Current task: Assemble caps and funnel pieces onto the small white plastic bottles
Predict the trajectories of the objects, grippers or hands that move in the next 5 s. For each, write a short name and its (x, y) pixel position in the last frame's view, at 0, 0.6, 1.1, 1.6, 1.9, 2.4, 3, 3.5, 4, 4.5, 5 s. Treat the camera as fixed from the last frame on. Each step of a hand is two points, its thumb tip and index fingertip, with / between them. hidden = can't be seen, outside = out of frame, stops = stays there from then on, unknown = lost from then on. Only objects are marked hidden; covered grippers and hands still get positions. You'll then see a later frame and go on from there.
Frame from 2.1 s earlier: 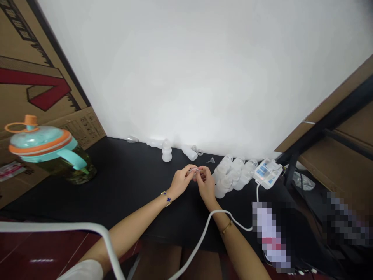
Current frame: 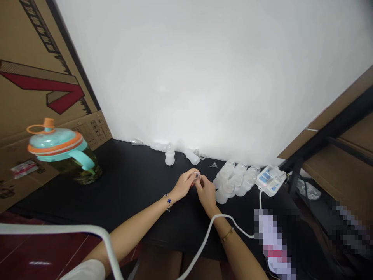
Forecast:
clear ring cap with funnel tip: (197, 177) (197, 174) (198, 176) (198, 176) (198, 176) (198, 175) (198, 175) (199, 174) (200, 171) stops
left hand: (197, 172)/(200, 178) (196, 176)/(198, 172) (194, 175)/(198, 174) (196, 175)/(197, 176) (196, 174)/(197, 176) (194, 176)/(200, 174) (196, 174)/(199, 172) (195, 173)/(199, 171) (193, 161)/(195, 160) (199, 152)/(187, 144) (192, 167)/(186, 149)
right hand: (197, 177)/(195, 183) (198, 177)/(196, 180) (197, 177)/(197, 186) (199, 175)/(199, 186) (199, 176)/(198, 186) (198, 176)/(198, 184) (200, 175)/(197, 186) (197, 174)/(195, 182) (205, 170)/(202, 173) (204, 172)/(202, 172) (205, 172)/(204, 169)

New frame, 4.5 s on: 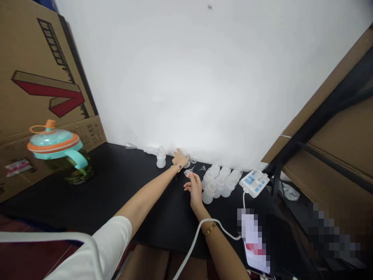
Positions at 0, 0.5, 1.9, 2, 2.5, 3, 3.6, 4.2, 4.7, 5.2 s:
small white plastic bottle: (184, 161) (182, 163) (179, 175) (178, 174) (177, 172) (181, 178) stops
left hand: (189, 156)/(179, 148) (181, 169)/(177, 153) (175, 179)/(176, 166) (176, 178)/(177, 166) (177, 180)/(178, 168) (179, 186)/(184, 173) (181, 186)/(182, 168) stops

